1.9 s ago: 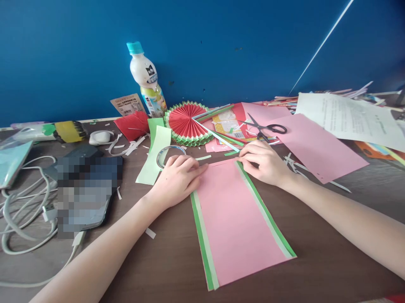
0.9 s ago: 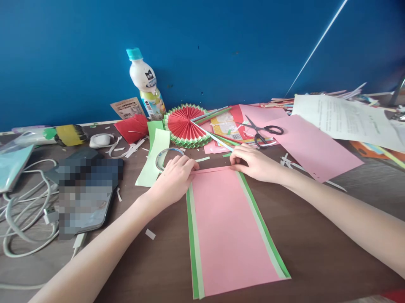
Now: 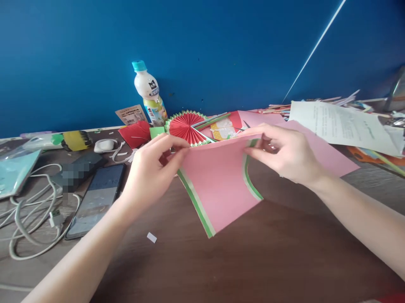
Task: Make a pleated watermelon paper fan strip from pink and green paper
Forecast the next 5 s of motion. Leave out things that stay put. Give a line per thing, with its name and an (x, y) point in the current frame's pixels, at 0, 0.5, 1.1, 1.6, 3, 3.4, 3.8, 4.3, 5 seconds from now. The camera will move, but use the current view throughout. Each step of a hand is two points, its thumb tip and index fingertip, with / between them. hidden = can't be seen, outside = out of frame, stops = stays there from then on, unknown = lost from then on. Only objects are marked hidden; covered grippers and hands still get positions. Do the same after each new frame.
pink paper sheet with green edges: (219, 178) (198, 211) (223, 241) (223, 241) (229, 247) (230, 248) (230, 248) (222, 247) (226, 245)
left hand: (184, 151)/(188, 153) (195, 166)/(193, 149) (205, 177)/(210, 184) (205, 177)/(211, 186) (210, 183)/(212, 185) (208, 186)/(212, 190) (209, 182)/(212, 189) (208, 183)/(214, 186) (211, 180)/(217, 183)
right hand: (246, 150)/(241, 145) (225, 178)/(219, 177) (217, 185)/(220, 191) (219, 180)/(219, 189) (218, 182)/(225, 189) (219, 183)/(226, 191) (219, 180)/(219, 187) (218, 180)/(215, 184) (220, 175)/(217, 183)

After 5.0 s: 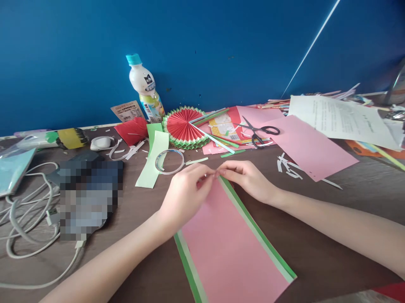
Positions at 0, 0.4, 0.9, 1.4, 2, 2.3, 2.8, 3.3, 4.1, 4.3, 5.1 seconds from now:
pink paper sheet with green edges: (224, 240) (224, 239) (226, 239) (228, 240) (229, 240) (232, 239) (234, 235) (233, 213) (233, 210) (233, 212) (223, 201)
left hand: (209, 176)/(215, 178) (215, 176)/(209, 182) (221, 177)/(211, 185) (215, 177)/(211, 184) (211, 177)/(209, 184) (214, 176)/(209, 184) (211, 178)/(208, 186) (199, 173)/(196, 182) (193, 175)/(195, 183) (195, 176)/(193, 185) (184, 163)/(190, 164)
right hand: (218, 171)/(215, 179) (218, 173)/(214, 181) (219, 179)/(219, 182) (218, 179)/(221, 183) (217, 177)/(220, 184) (218, 174)/(225, 184) (220, 167)/(228, 177) (231, 150)/(236, 158) (232, 149)/(234, 157) (231, 151)/(231, 157) (230, 153)/(221, 151)

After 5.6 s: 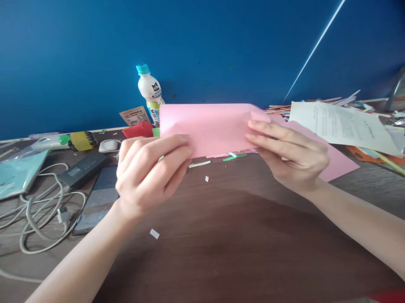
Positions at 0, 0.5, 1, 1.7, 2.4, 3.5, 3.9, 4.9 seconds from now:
pink paper sheet with green edges: (214, 129) (201, 155) (201, 157) stops
left hand: (183, 157)/(194, 153) (199, 189)/(200, 193) (205, 182)/(200, 188) (201, 187)/(193, 192) (196, 190)/(190, 195) (197, 191)/(188, 193) (194, 191)/(186, 193) (191, 191)/(206, 185)
right hand: (255, 148)/(246, 139) (230, 178)/(228, 180) (225, 176)/(230, 177) (224, 180)/(233, 179) (223, 180)/(233, 178) (223, 182)/(231, 176) stops

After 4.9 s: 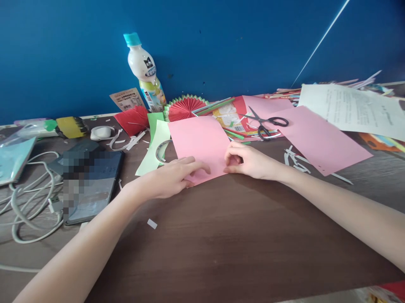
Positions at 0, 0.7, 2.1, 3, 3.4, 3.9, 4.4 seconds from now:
pink paper sheet with green edges: (201, 146) (201, 146) (202, 146) (216, 159) (223, 181) (233, 216) (229, 217)
left hand: (189, 180)/(205, 175) (196, 182)/(213, 183) (201, 184)/(201, 179) (198, 172)/(194, 179) (197, 160)/(198, 163) (197, 157)/(198, 161) (190, 166)/(194, 169)
right hand: (223, 171)/(230, 166) (218, 172)/(228, 167) (237, 165)/(239, 166) (246, 167)/(246, 167) (244, 152)/(241, 150) (235, 151)/(233, 151) (231, 160)/(233, 162)

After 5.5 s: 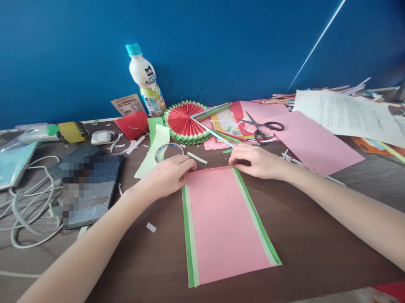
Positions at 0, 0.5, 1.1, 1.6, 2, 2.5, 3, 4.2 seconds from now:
pink paper sheet with green edges: (224, 221) (224, 220) (224, 221) (225, 221) (225, 221) (225, 221) (228, 225) (228, 229)
left hand: (183, 172)/(193, 174) (189, 173)/(207, 172) (191, 174)/(206, 174) (191, 175)/(205, 175) (186, 175)/(206, 174) (189, 181)/(189, 184) (197, 175)/(199, 178) (214, 180)/(210, 185)
right hand: (235, 165)/(232, 169) (237, 164)/(224, 171) (236, 165)/(224, 170) (241, 163)/(223, 170) (238, 166)/(224, 170) (235, 171)/(225, 172) (225, 169)/(227, 174) (219, 179)/(220, 183)

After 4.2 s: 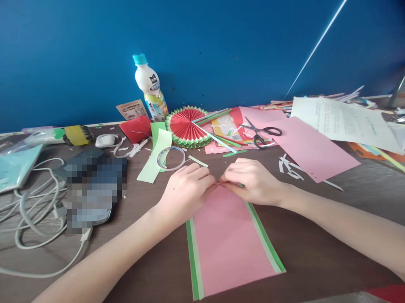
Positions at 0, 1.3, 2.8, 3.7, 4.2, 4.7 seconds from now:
pink paper sheet with green edges: (228, 231) (213, 137) (211, 158) stops
left hand: (215, 183)/(211, 187) (180, 155)/(188, 154) (202, 183)/(203, 187) (200, 184)/(215, 187) (200, 184)/(213, 187) (195, 184)/(211, 187)
right hand: (220, 181)/(221, 186) (251, 150)/(246, 151) (224, 182)/(228, 181) (224, 183)/(226, 181) (227, 181)/(219, 188) (227, 182)/(219, 188)

